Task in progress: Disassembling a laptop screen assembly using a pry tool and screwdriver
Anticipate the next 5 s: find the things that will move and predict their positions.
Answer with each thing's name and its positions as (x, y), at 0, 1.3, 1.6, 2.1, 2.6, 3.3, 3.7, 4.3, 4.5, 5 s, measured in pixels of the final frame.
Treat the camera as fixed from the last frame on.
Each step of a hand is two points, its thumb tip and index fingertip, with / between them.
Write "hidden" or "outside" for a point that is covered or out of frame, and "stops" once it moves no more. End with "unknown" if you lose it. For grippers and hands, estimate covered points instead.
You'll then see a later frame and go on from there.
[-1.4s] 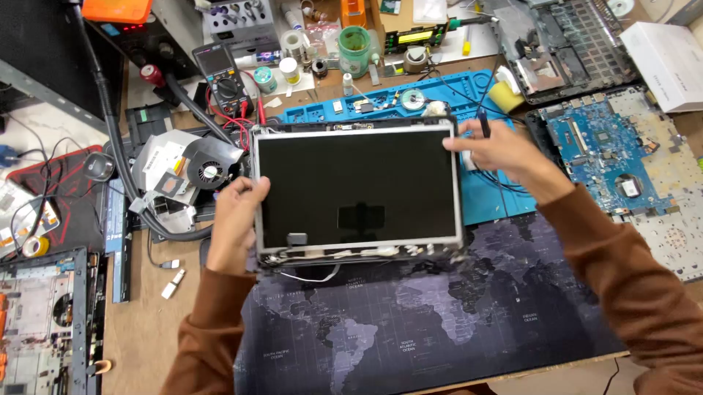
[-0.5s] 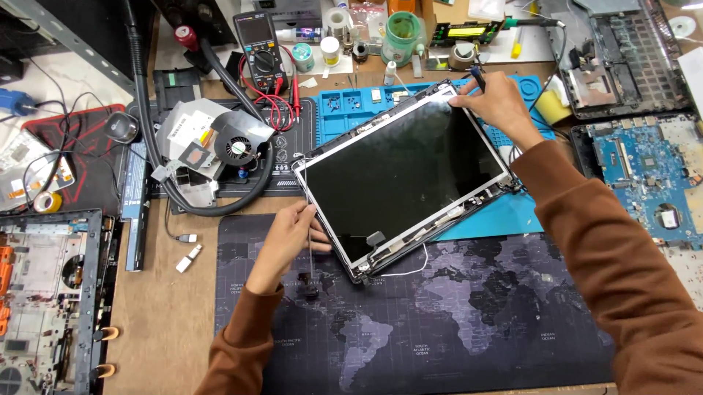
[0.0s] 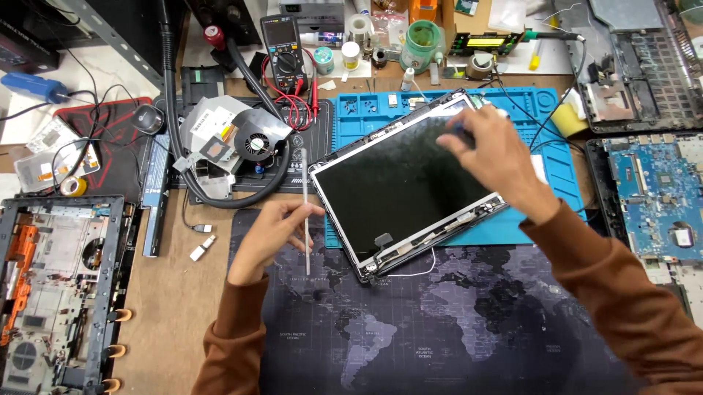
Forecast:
dark blue-capped screwdriver: (461, 134) (439, 275) (443, 256) (414, 275) (410, 295) (405, 311) stops
thin metal hinge bracket: (306, 217) (355, 210) (388, 176) (371, 188) (335, 227) stops
left hand: (311, 205)/(322, 210) (314, 222)/(319, 215) (343, 258)/(347, 245) (339, 262)/(355, 246) (326, 256)/(336, 236) (329, 260)/(348, 239) (329, 262)/(348, 243) (327, 259)/(340, 234) stops
right hand: (444, 144)/(450, 133) (409, 268)/(394, 263) (433, 234)/(419, 231) (415, 245)/(406, 242) (387, 283)/(372, 283) (379, 292)/(369, 284) (382, 290)/(372, 288) (383, 299)/(374, 295) stops

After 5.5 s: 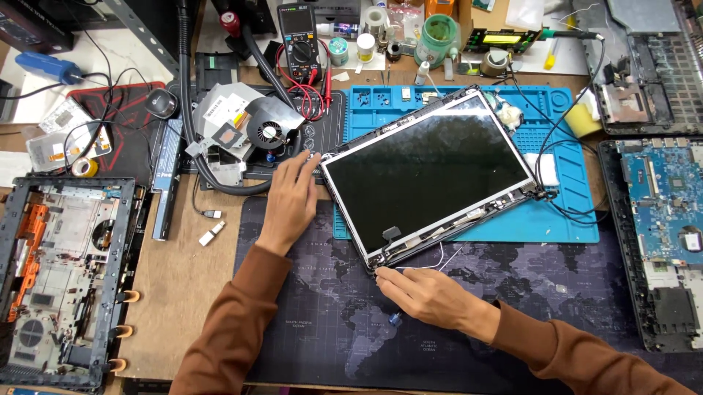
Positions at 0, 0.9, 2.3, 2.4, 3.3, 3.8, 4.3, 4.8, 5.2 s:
laptop screen assembly: (429, 178) (429, 178) (429, 178) (429, 178) (429, 178) (431, 180) (431, 183) (431, 186) (424, 201)
dark blue-capped screwdriver: (411, 303) (411, 302) (413, 299) (412, 301) (404, 304) (405, 304) (479, 220) (517, 209) (521, 231)
left hand: (311, 179)/(318, 156) (309, 179)/(323, 156) (353, 208)/(325, 161) (354, 210)/(325, 161) (355, 206)/(324, 161) (328, 170)/(322, 168) (330, 177)/(331, 162) (326, 176)/(328, 159) (323, 196)/(322, 179)
right hand: (392, 285)/(384, 283) (393, 282)/(385, 282) (401, 281)/(391, 285) (405, 282)/(387, 286) (412, 287)/(387, 282) (394, 297)/(387, 283) (453, 222)/(447, 211) (484, 214)/(480, 223) (487, 232)/(486, 249)

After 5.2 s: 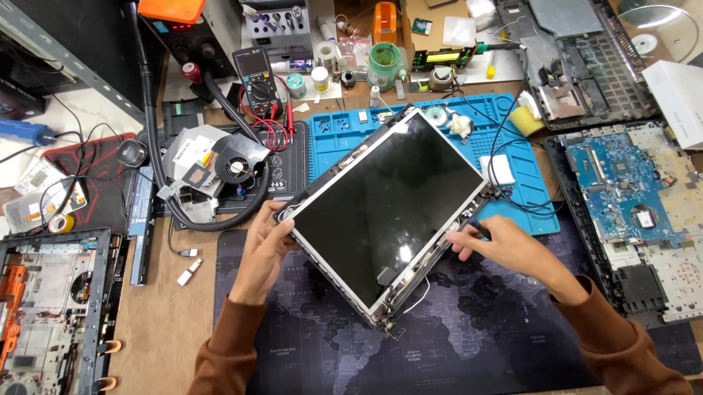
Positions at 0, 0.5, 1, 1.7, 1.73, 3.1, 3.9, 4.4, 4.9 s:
laptop screen assembly: (387, 214) (392, 212) (392, 215) (318, 152) (318, 152) (341, 235) (311, 222) stops
dark blue-capped screwdriver: (481, 230) (502, 217) (475, 175) (471, 194) (463, 196) (456, 183) (400, 159) (405, 159) (465, 169)
left hand: (290, 222)/(289, 206) (301, 270)/(294, 248) (355, 330)/(349, 300) (361, 263)/(345, 245) (363, 263)/(345, 246) (252, 261)/(234, 245) (233, 242)/(217, 263) (229, 232)/(205, 245) (393, 256)/(377, 246)
right hand: (449, 237)/(453, 253) (465, 215)/(464, 205) (436, 175)/(431, 169) (436, 196)/(428, 175) (429, 198)/(429, 183) (416, 195)/(450, 181) (377, 185)/(403, 177) (381, 181)/(403, 180) (439, 187)/(452, 165)

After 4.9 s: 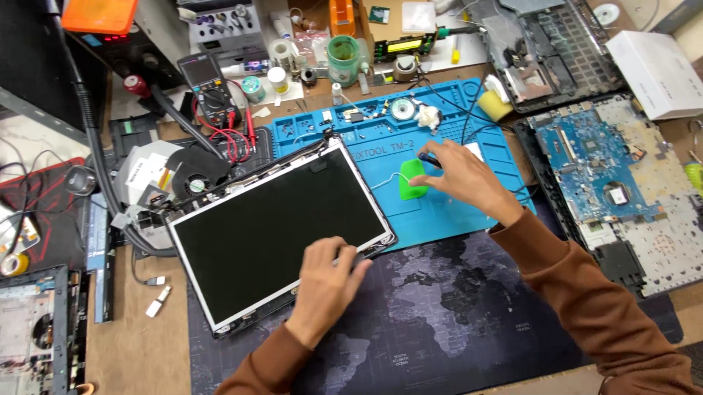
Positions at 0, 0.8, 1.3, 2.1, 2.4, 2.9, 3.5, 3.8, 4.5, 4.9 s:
dark blue-capped screwdriver: (435, 163) (436, 166) (458, 169) (425, 203) (421, 206) (403, 200) (434, 192) (433, 190) (419, 199) (430, 170)
green plastic pry tool: (412, 180) (418, 175) (429, 161) (401, 212) (401, 214) (397, 213) (403, 213) (403, 213) (397, 219) (396, 218)
left hand: (369, 262)/(351, 253) (384, 259)/(380, 248) stops
right hand: (411, 184)/(423, 159) (412, 197)/(429, 159) (434, 172)/(434, 146) (403, 202)/(416, 216) (404, 207)/(413, 218) (396, 210)/(395, 214) (408, 202)/(409, 203) (408, 203)/(409, 201) (392, 212)/(405, 210) (416, 174)/(411, 178)

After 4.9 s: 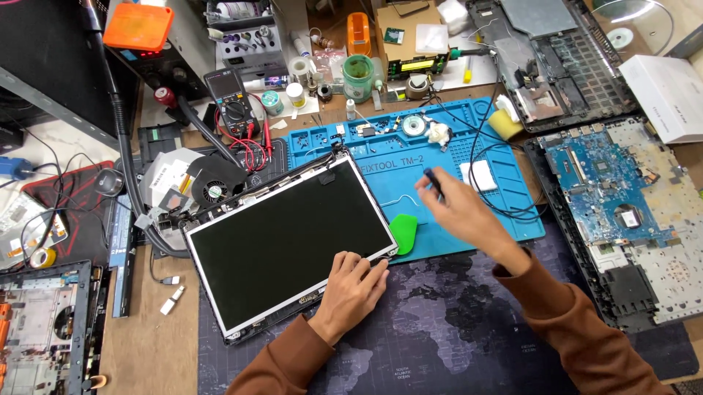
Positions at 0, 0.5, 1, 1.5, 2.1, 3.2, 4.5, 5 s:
dark blue-capped screwdriver: (436, 187) (432, 149) (431, 152) (442, 144) (440, 144) (438, 145) (460, 129) (459, 131)
left hand: (387, 271)/(384, 263) (373, 239)/(375, 236) (355, 182)/(355, 180) (381, 144)/(383, 143) (384, 143)/(389, 145) (356, 147)/(368, 145) (375, 152)/(393, 146) (363, 147)/(377, 140)
right hand: (422, 190)/(417, 193) (422, 138)/(417, 115) (426, 148)/(421, 139) (440, 141)/(434, 136) (438, 139)/(432, 134) (437, 136)/(434, 134) (466, 120)/(463, 107) (465, 122)/(461, 109)

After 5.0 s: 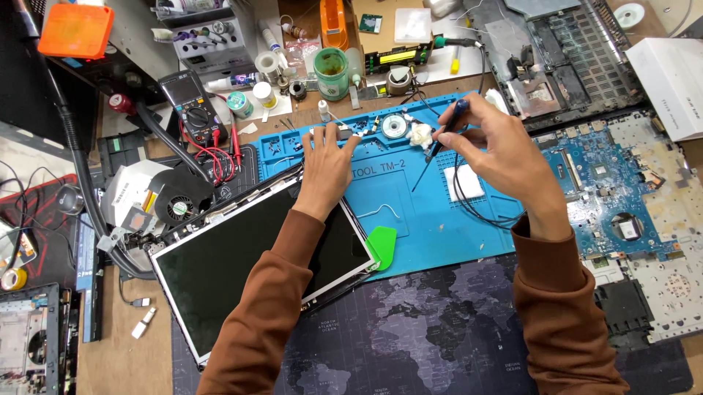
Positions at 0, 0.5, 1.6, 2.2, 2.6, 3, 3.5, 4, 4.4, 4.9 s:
dark blue-capped screwdriver: (437, 145) (432, 149) (432, 149) (433, 147) (432, 145) (426, 148) (434, 172) (425, 211) (419, 223) (430, 221)
left hand: (341, 152)/(355, 144) (306, 147)/(320, 138) (319, 164)/(351, 148) (357, 141)/(365, 142) (359, 142)/(368, 142) (348, 152)/(352, 153) (327, 191)/(332, 187) (330, 206)/(337, 202) (329, 209)/(335, 206) (341, 212)/(346, 211)
right hand: (445, 135)/(440, 120) (440, 141)/(434, 125) (435, 144)/(431, 131) (437, 141)/(431, 129) (435, 139)/(432, 127) (425, 144)/(425, 134) (454, 165)/(458, 156) (452, 214)/(464, 209) (439, 226)/(451, 223) (454, 223)/(464, 218)

